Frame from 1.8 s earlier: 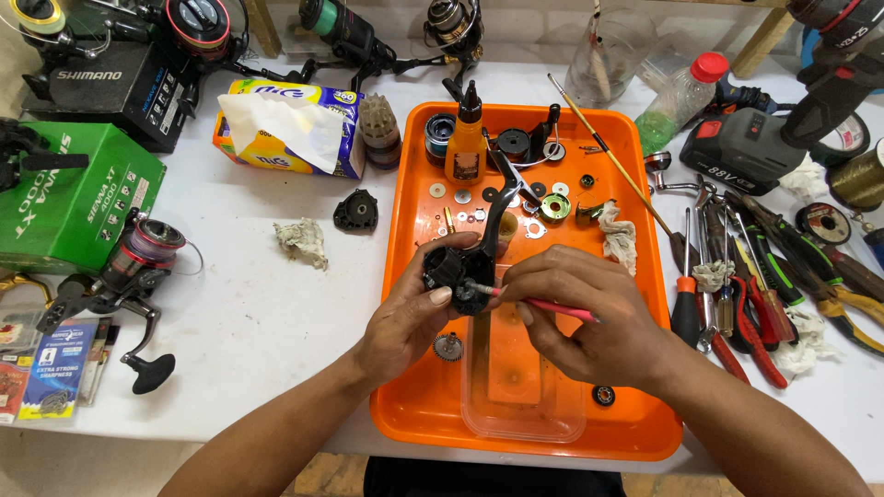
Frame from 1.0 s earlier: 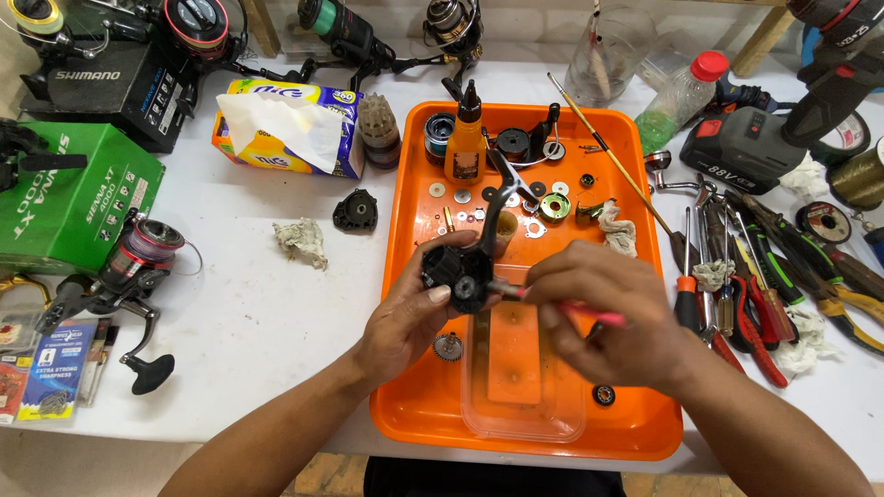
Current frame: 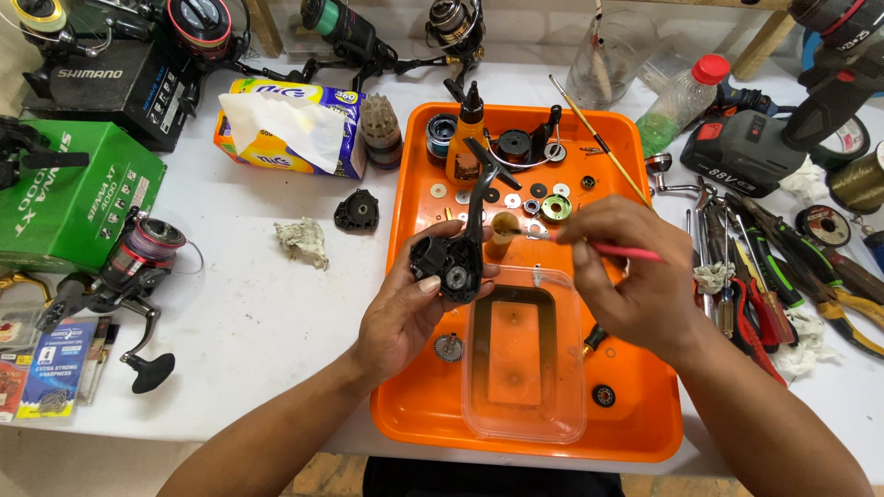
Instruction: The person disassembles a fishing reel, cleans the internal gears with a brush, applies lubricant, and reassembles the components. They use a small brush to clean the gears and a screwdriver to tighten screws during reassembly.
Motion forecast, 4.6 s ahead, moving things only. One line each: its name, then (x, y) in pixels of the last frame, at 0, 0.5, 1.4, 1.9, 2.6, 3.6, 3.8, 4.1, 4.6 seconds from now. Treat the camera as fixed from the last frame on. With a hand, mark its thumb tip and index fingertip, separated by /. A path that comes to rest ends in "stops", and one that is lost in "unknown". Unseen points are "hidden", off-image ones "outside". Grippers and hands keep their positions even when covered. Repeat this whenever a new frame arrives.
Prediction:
black fishing reel body: (456, 255) (467, 266) (469, 268) (445, 250) (452, 255) (468, 267) (467, 267) (477, 276) (476, 276)
small pink-handled brush: (587, 244) (537, 303) (544, 308) (583, 231) (564, 235) (536, 306) (544, 305) stops
left hand: (437, 282)/(459, 232) (446, 296)/(473, 241) (450, 299)/(478, 245) (430, 273)/(445, 221) (431, 282)/(452, 225) (445, 297)/(475, 235) (448, 297)/(475, 233) (456, 306)/(479, 241) (458, 307)/(482, 241)
right hand: (579, 237)/(563, 242) (522, 302)/(507, 299) (527, 301)/(511, 303) (578, 224)/(558, 228) (552, 230)/(538, 231) (523, 304)/(497, 302) (528, 303)/(506, 301) stops

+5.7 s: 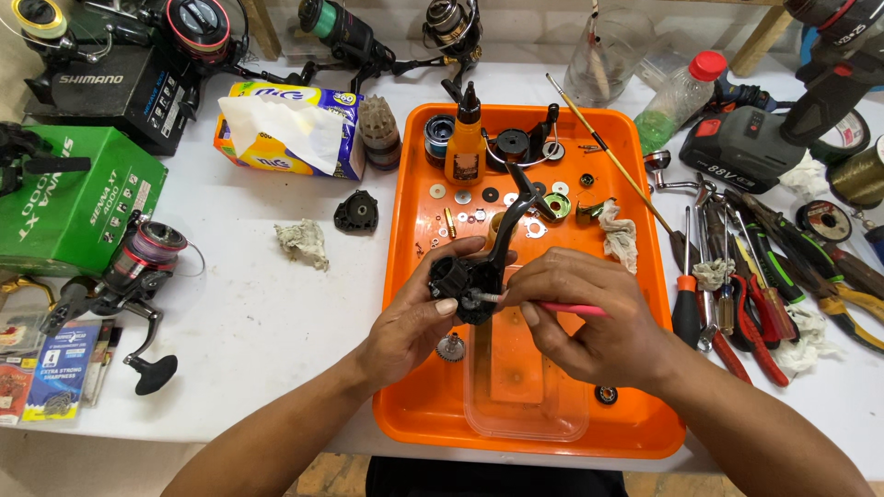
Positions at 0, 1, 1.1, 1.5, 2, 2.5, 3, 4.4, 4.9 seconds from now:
black fishing reel body: (472, 273) (444, 250) (446, 252) (461, 260) (466, 267) (468, 269) (471, 270) (443, 251) (457, 258)
small pink-handled brush: (543, 305) (545, 234) (554, 231) (548, 293) (543, 299) (533, 305) (535, 305) (543, 235) (560, 302)
left hand: (449, 303)/(479, 238) (426, 278)/(439, 216) (426, 280)/(441, 219) (440, 293)/(464, 227) (444, 299)/(473, 231) (447, 299)/(475, 233) (453, 299)/(479, 231) (423, 280)/(436, 216) (436, 292)/(456, 223)
right hand: (526, 299)/(501, 301) (538, 233)/(526, 231) (545, 228)/(532, 226) (532, 293)/(517, 290) (532, 296)/(511, 299) (519, 301)/(500, 304) (515, 301)/(495, 301) (532, 231)/(517, 231) (539, 303)/(520, 297)

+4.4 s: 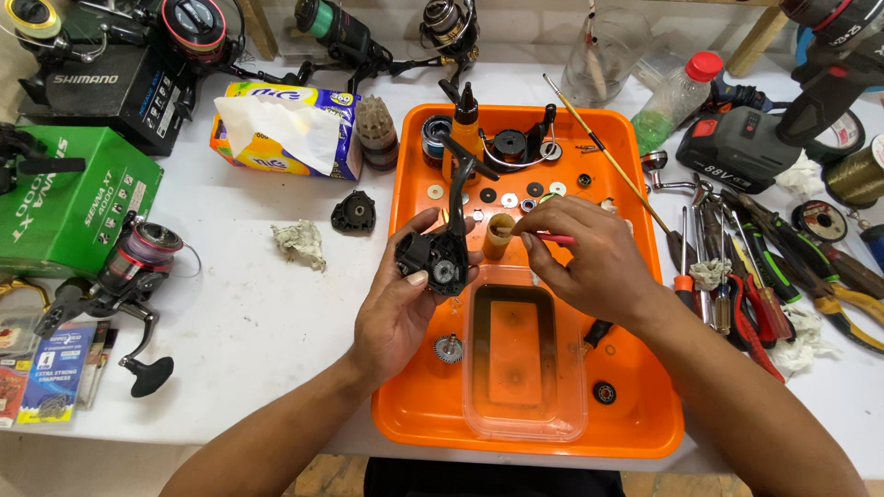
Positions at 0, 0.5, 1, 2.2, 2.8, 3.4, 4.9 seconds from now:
black fishing reel body: (441, 251) (454, 259) (460, 269) (465, 271) (439, 253) (448, 256) (462, 270)
small pink-handled brush: (540, 235) (557, 302) (536, 310) (537, 297) (553, 229) (588, 235) (534, 301)
left hand: (421, 281)/(434, 217) (433, 292)/(453, 223) (439, 300)/(466, 227) (442, 301)/(468, 226) (422, 281)/(430, 214) (425, 290)/(441, 221) (442, 301)/(466, 228)
right hand: (529, 231)/(514, 231) (537, 303)/(517, 297) (520, 307)/(497, 306) (519, 290)/(494, 293) (539, 222)/(527, 219) (572, 226)/(556, 223) (519, 296)/(494, 298)

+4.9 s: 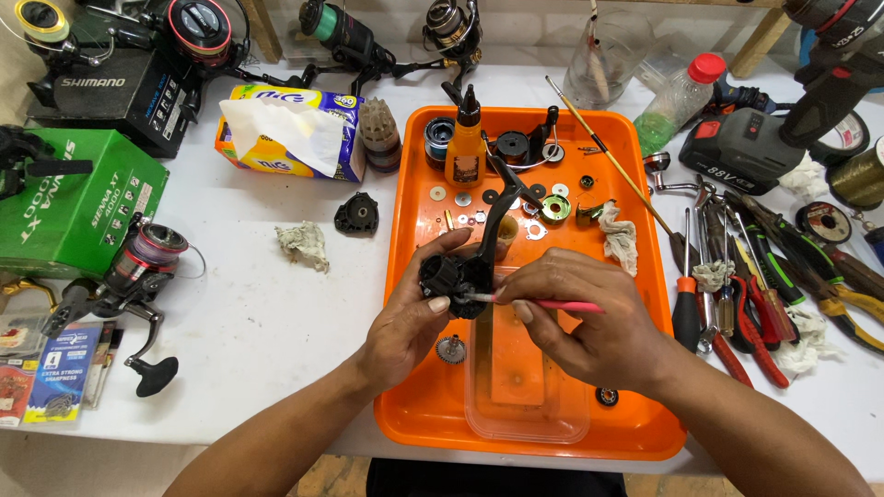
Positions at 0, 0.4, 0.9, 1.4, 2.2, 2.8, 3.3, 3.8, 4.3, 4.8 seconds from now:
black fishing reel body: (464, 272) (450, 256) (446, 255) (461, 265) (465, 271) (466, 273) (467, 273) (448, 255) stops
small pink-handled brush: (536, 302) (614, 234) (544, 236) (557, 302) (538, 308) (548, 280) (541, 287) (618, 253) (549, 230) (545, 232)
left hand: (444, 302)/(468, 230) (430, 291)/(444, 222) (427, 288)/(438, 222) (439, 300)/(458, 228) (443, 306)/(467, 229) (439, 307)/(461, 232) (444, 306)/(466, 229) (426, 289)/(437, 218) stops
right hand: (521, 298)/(496, 299) (596, 218)/(576, 216) (531, 230)/(521, 231) (535, 303)/(520, 295) (522, 305)/(499, 304) (533, 273)/(512, 276) (522, 280)/(506, 285) (587, 239)/(566, 241) (533, 223)/(529, 223) (532, 230)/(524, 226)

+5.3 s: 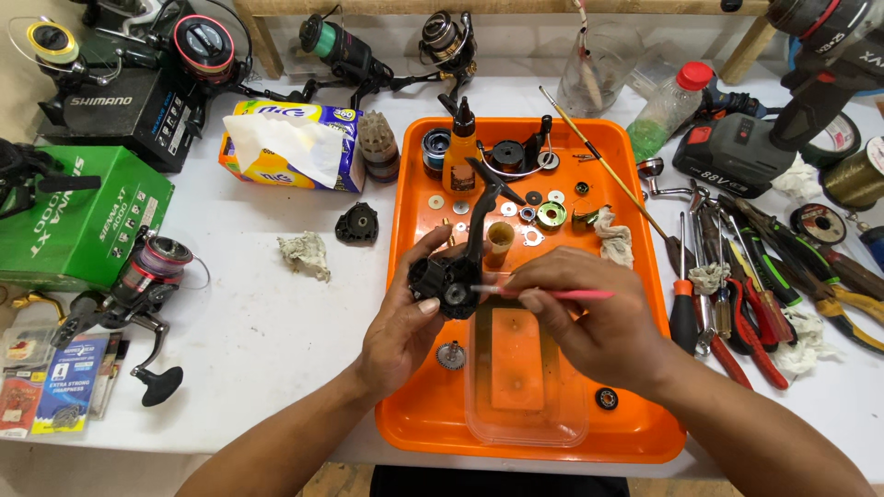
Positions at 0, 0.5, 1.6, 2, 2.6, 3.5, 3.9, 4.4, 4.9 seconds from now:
small pink-handled brush: (541, 291) (536, 298) (537, 298) (533, 321) (533, 331) (526, 338) (527, 337) (529, 328) (530, 316)
left hand: (434, 305)/(448, 229) (438, 309)/(454, 229) (454, 312)/(464, 234) (453, 313)/(465, 238) (451, 312)/(463, 237) (439, 303)/(463, 232) stops
right hand: (525, 288)/(507, 287) (515, 293)/(494, 292) (514, 291)/(498, 292) (497, 312)/(483, 309) (494, 322)/(486, 317) (500, 332)/(490, 324) (501, 332)/(489, 327) (506, 323)/(492, 322) (511, 309)/(495, 312)

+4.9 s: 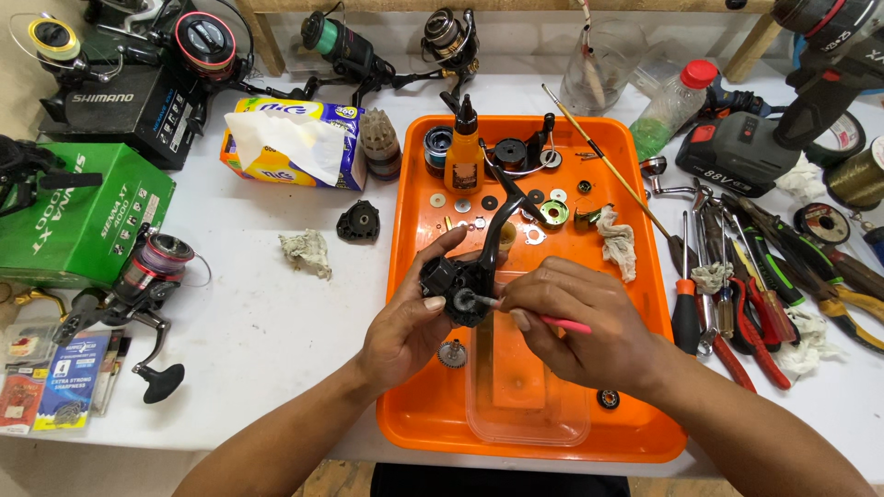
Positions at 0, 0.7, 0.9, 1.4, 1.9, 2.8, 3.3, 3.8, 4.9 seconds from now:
black fishing reel body: (466, 273) (466, 276) (467, 277) (465, 277) (446, 259) (447, 261) (458, 271) (459, 276) (470, 278)
small pink-handled brush: (533, 315) (535, 324) (537, 328) (533, 339) (577, 226) (556, 232) (543, 302) (537, 305) (536, 317)
left hand: (439, 303)/(464, 231) (438, 304)/(465, 232) (439, 304)/(466, 231) (438, 303)/(462, 229) (426, 291)/(433, 218) (426, 294)/(436, 219) (440, 307)/(449, 223) (440, 307)/(454, 224) (452, 310)/(462, 230)
right hand: (514, 307)/(498, 310) (513, 317)/(497, 316) (514, 320)/(494, 319) (507, 337)/(490, 328) (563, 217)/(553, 214) (537, 224)/(528, 223) (528, 294)/(504, 290) (525, 297)/(504, 299) (517, 309)/(496, 314)

